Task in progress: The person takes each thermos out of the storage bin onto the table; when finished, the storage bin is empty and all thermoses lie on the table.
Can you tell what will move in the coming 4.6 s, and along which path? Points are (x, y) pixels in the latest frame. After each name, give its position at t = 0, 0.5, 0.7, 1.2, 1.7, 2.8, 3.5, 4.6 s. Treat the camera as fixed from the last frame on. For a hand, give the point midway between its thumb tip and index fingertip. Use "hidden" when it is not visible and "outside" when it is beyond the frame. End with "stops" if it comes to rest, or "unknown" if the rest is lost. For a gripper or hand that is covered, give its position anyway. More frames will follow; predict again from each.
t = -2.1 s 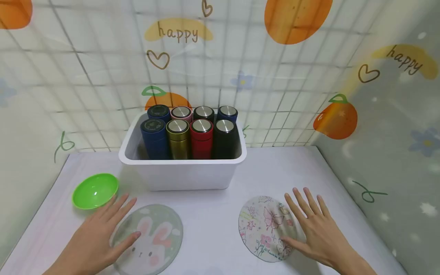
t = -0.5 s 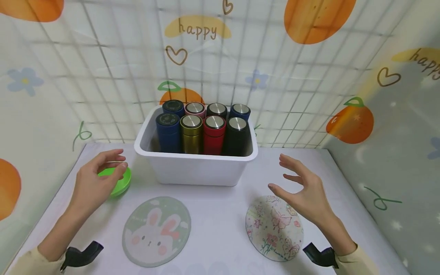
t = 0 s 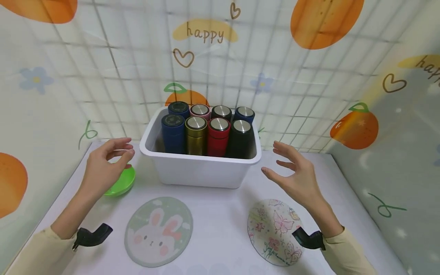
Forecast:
black thermos with silver lid: (239, 139) (239, 139) (239, 139) (239, 139) (239, 140) (242, 136) (250, 126) (275, 105)
left hand: (132, 146) (136, 137) (137, 134) (143, 132) (149, 129) stops
right hand: (266, 157) (257, 142) (253, 138) (243, 131) (238, 129) (242, 124) (254, 108) (287, 82)

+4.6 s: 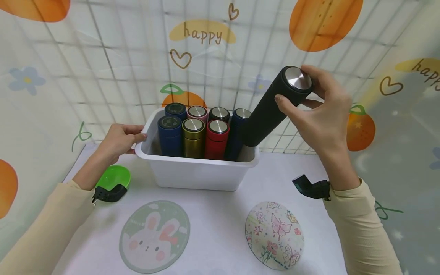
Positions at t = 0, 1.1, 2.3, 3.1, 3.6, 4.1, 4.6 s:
black thermos with silver lid: (275, 107) (291, 119) (269, 136) (263, 140) (264, 140) (258, 143) (258, 143)
right hand: (287, 84) (304, 96) (276, 117) (268, 122) (269, 122) (271, 116) (267, 109)

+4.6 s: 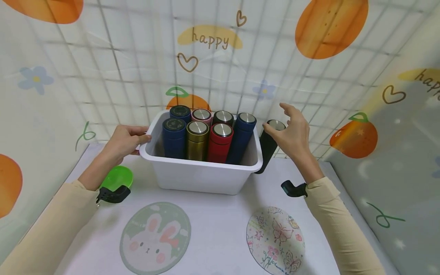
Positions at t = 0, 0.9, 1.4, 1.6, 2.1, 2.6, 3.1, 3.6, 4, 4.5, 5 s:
blue thermos with silver lid: (241, 138) (241, 138) (241, 138) (241, 138) (241, 138) (239, 139) (239, 140) (239, 141) (241, 141) (243, 137) (246, 130)
right hand: (271, 114) (254, 113) (247, 116) (244, 117) (240, 119) (236, 124) (235, 125) (236, 127) (237, 126) (240, 122) (243, 116)

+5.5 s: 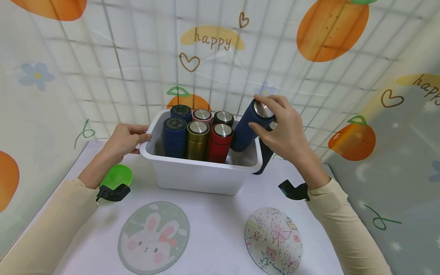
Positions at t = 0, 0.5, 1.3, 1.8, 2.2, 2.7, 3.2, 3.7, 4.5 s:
blue thermos with silver lid: (252, 125) (258, 120) (275, 113) (291, 121) (302, 126) (313, 137) (319, 143) (316, 146) (300, 148)
right hand: (251, 111) (258, 105) (280, 100) (299, 111) (313, 118) (323, 127) (329, 132) (324, 132) (305, 132)

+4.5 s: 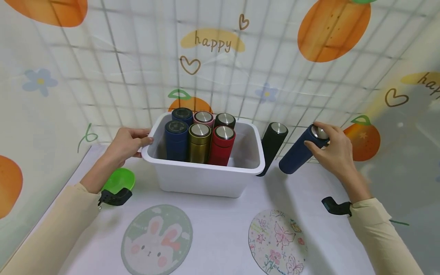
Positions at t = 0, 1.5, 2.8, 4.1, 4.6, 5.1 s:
blue thermos with silver lid: (303, 149) (293, 152) stops
right hand: (308, 133) (302, 127) (288, 119) (250, 133) (239, 134) (227, 136)

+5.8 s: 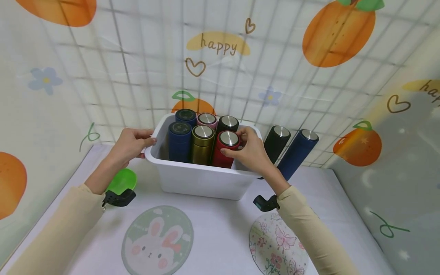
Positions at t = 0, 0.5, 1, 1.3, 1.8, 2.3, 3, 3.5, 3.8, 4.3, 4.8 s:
red thermos with silver lid: (225, 150) (227, 151) (229, 151) (231, 148) (236, 144) (240, 141) (251, 134) (263, 131) (270, 131) (284, 132) (301, 132)
right hand: (228, 143) (226, 144) (227, 145) (230, 139) (240, 132) (245, 127) (260, 122) (275, 121) (282, 122) (298, 124) (318, 126)

